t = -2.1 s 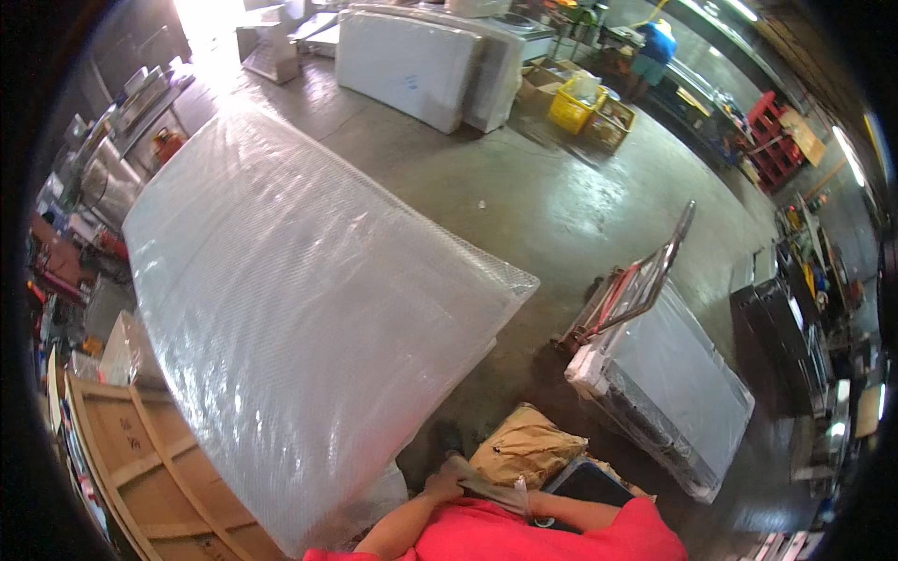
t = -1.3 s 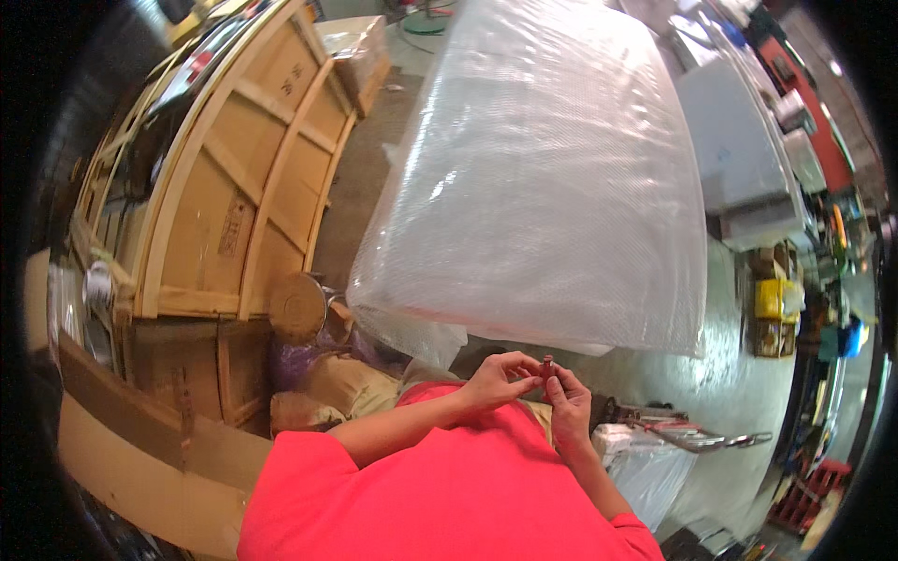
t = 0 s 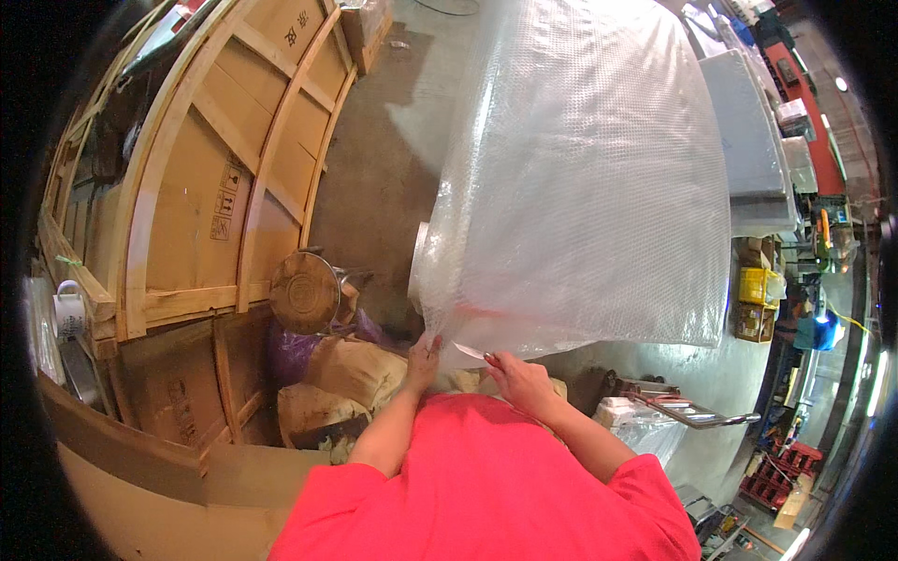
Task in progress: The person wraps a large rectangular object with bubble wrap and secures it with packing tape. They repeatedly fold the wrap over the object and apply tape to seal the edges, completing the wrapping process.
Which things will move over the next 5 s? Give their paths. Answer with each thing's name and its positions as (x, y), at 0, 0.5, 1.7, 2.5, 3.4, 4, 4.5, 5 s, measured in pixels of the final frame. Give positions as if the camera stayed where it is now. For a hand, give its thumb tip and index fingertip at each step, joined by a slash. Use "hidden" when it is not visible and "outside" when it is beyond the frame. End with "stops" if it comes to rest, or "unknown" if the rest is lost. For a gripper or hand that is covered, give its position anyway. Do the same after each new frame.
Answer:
small utility knife: (480, 355) (482, 336) (474, 341) (464, 354) (565, 378) (618, 356) (606, 351) (648, 378)
large bubble wrap sheet: (582, 189) (590, 189) (590, 195) (577, 200) (578, 199) (596, 193) (596, 190) (627, 202)
left hand: (438, 339)/(438, 332) (436, 341)/(437, 336) (432, 355)/(433, 359) (436, 351)/(427, 333) (494, 374)/(492, 334) (524, 380)/(503, 361) (560, 368)/(553, 359) (608, 380)/(597, 363)
right hand: (491, 372)/(497, 360) (495, 356)/(499, 352) (470, 354)/(476, 345) (481, 375)/(489, 369) (572, 393)/(576, 396) (623, 369)/(622, 375) (607, 363)/(605, 364) (655, 387)/(652, 393)

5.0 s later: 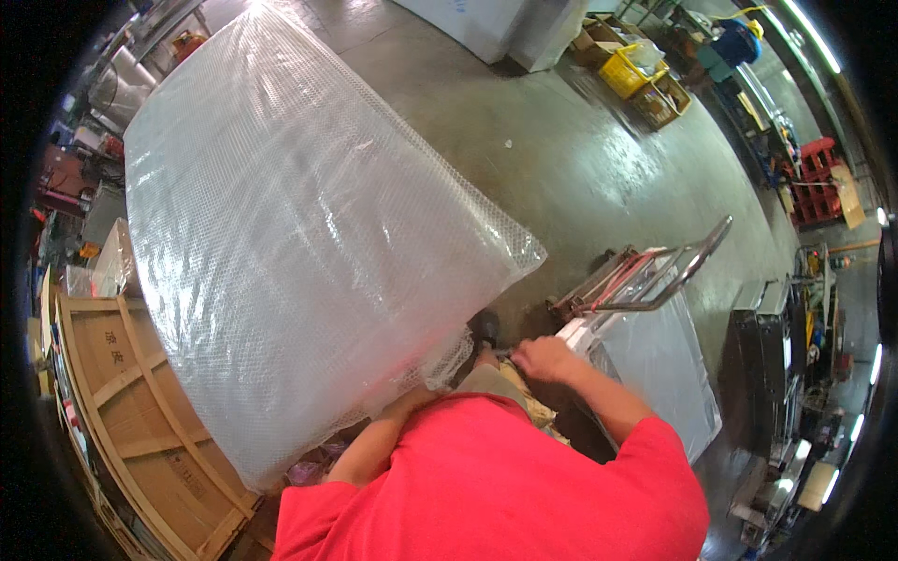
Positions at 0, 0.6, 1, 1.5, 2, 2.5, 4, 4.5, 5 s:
small utility knife: (504, 352) (485, 343) (566, 270) (559, 297) (553, 318) (555, 388) hidden (613, 187) (602, 211)
large bubble wrap sheet: (309, 245) (302, 254) (298, 238) (298, 248) (265, 218) stops
roll of bubble wrap: (384, 318) (384, 318) (384, 318) (384, 318) (384, 318) (417, 288) (414, 438) (360, 492) outside
left hand: (461, 391)/(451, 372) (490, 359)/(479, 367) (495, 339)/(476, 334) (516, 358)/(499, 363) (497, 323)/(480, 322) (475, 282)/(471, 267) (439, 476)/(434, 469) outside unknown
right hand: (517, 357)/(529, 356) (500, 347)/(503, 341) (577, 274)/(583, 273) (544, 296)/(544, 296) (558, 326)/(561, 331) (554, 388)/(554, 381) (529, 250)/(522, 252) (623, 188)/(615, 185) (600, 204)/(601, 204)

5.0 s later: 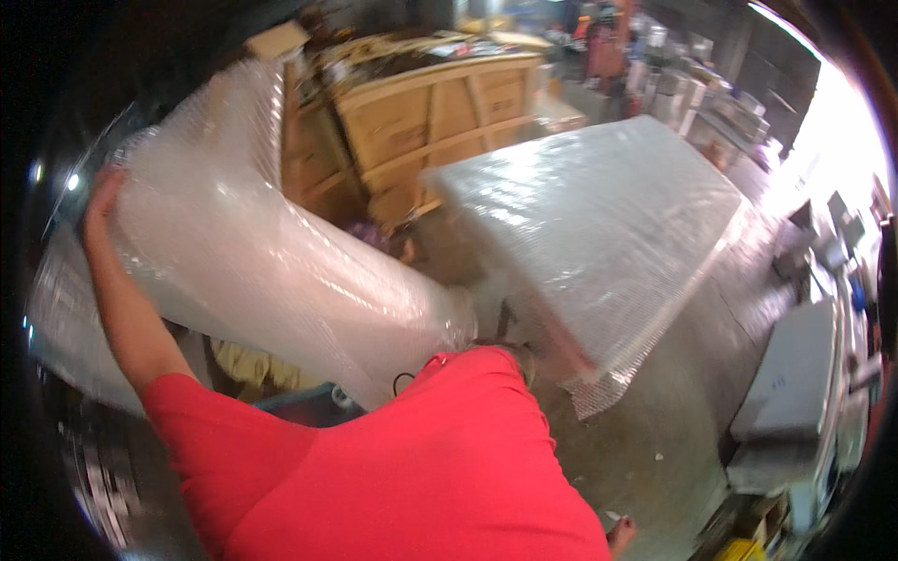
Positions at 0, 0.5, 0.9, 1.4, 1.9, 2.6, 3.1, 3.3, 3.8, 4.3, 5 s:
roll of bubble wrap: (281, 280) (263, 309) (250, 333) (278, 315) hidden hidden hidden hidden hidden (270, 356) (270, 356)
blue and orange tape dispenser: hidden hidden hidden (509, 46) (509, 46) (509, 46) (509, 46) (509, 46) (514, 54) (526, 60) (430, 124)
right hand: (623, 513)/(621, 517) (560, 454)/(562, 466) (552, 452)/(560, 462) (510, 358)/(516, 368) (493, 322)/(497, 333) (472, 253)/(473, 265) (472, 216)/(473, 227) (472, 206)/(472, 218) (451, 173)/(450, 184) (489, 93)/(508, 83) (419, 132)/(433, 132)

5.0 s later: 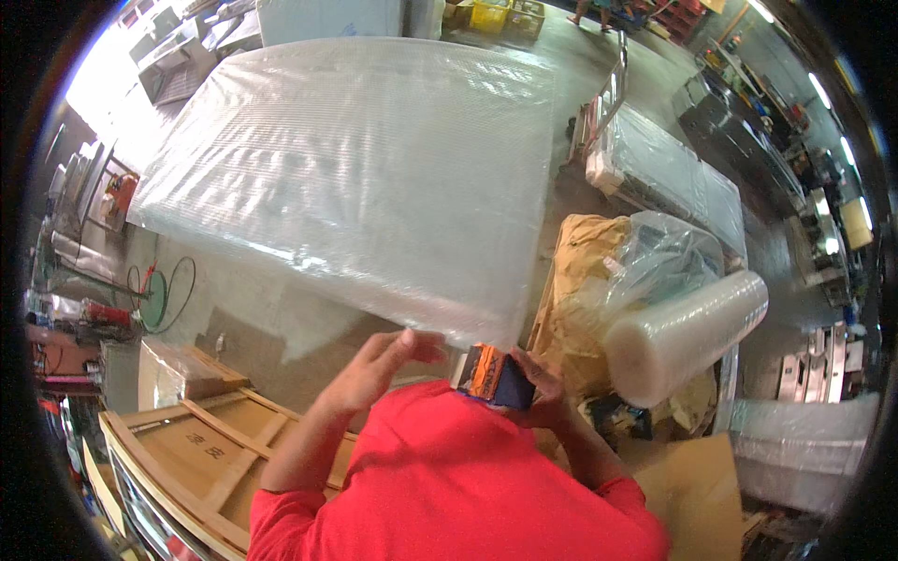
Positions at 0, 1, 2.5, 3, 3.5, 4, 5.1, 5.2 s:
large bubble wrap sheet: (372, 182) (410, 177) (390, 169) (390, 169) (401, 164) (399, 138) (431, 91) (431, 91)
blue and orange tape dispenser: (497, 377) (535, 322) (589, 247) (574, 207) (547, 231) (539, 229) (603, 108) (600, 102)
left hand: (400, 331)/(431, 342) (471, 282)/(456, 259) (546, 237)/(550, 251) (508, 191)/(503, 193) (540, 244)/(527, 222) (550, 239)/(530, 238) (549, 50)/(545, 61) (552, 82)/(549, 95)
right hand: (494, 408)/(512, 346) (540, 351)/(527, 318) (591, 284)/(590, 244) (581, 239)/(569, 206) (552, 261)/(535, 230) (540, 244)/(532, 235) (605, 130)/(605, 104) (604, 127)/(600, 98)

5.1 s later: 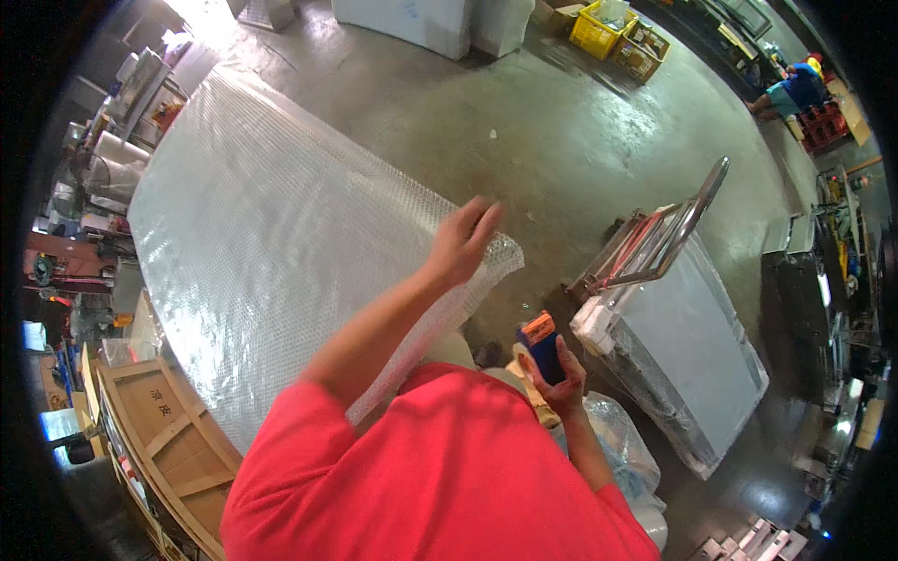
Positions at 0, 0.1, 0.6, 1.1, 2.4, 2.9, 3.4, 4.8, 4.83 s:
large bubble wrap sheet: (295, 252) (295, 252) (295, 252) (304, 257) (314, 275) (314, 275) (294, 263) (257, 263) (257, 263)
blue and orange tape dispenser: (540, 349) (521, 354) (480, 375) (482, 325) (509, 369) (465, 380) (459, 354) (557, 157) (554, 146)
left hand: (499, 216)/(493, 228) (463, 289)/(465, 294) (441, 346)/(444, 352) (417, 298)/(415, 287) (482, 332)/(486, 348) (415, 350)/(415, 348) (436, 362)/(440, 342) (342, 193)/(314, 193) (342, 194)/(313, 193)
right hand: (531, 370)/(557, 338) (517, 379)/(536, 341) (493, 400)/(487, 365) (491, 343)/(484, 320) (507, 393)/(517, 362) (473, 401)/(470, 375) (455, 368)/(446, 343) (552, 175)/(559, 149) (546, 164)/(554, 139)

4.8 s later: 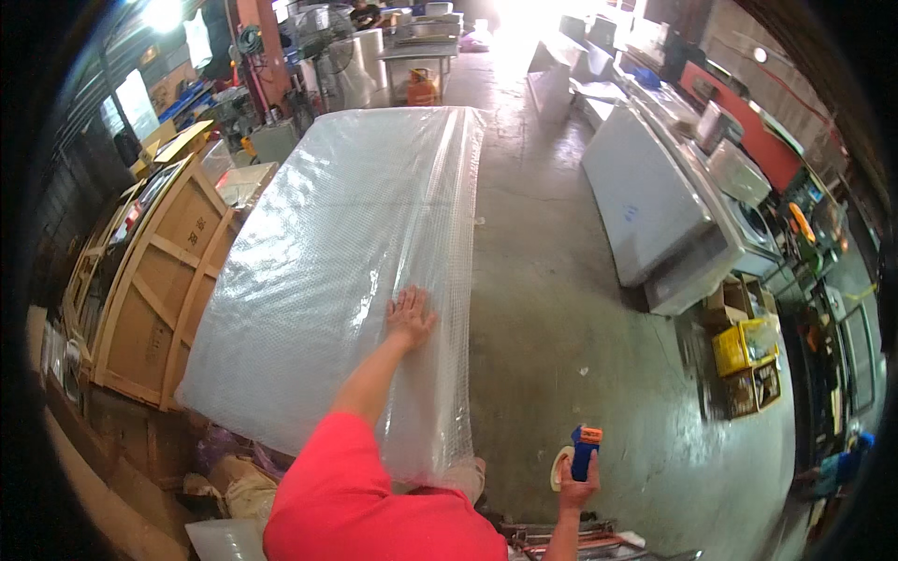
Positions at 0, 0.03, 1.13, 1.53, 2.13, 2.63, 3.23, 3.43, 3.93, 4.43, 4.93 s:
large bubble wrap sheet: (351, 273) (351, 273) (351, 273) (351, 273) (351, 273) (351, 273) (351, 273) (351, 273) (351, 273) (351, 273) (376, 262)
blue and orange tape dispenser: (582, 453) (589, 444) (619, 219) (617, 184) (541, 137) (490, 112) (403, 113) (404, 120) (353, 116) (339, 117) (325, 118)
left hand: (432, 316)/(419, 291) (432, 317)/(418, 291) (443, 205)/(445, 217) (469, 198)/(474, 203) (501, 127)/(503, 131) (427, 112)/(429, 117) (323, 141)/(315, 143) (325, 164)/(315, 171) (316, 164)/(313, 170) (346, 145)/(344, 151) (337, 145)/(338, 150)
right hand: (564, 461)/(591, 449) (570, 451)/(595, 439) (632, 336)/(633, 334) (616, 189)/(617, 184) (558, 153)/(559, 155) (489, 113)/(488, 113) (407, 112)/(401, 114) (405, 119)/(402, 123) (355, 117)/(352, 117) (352, 114)/(350, 117) (327, 117)/(323, 118)

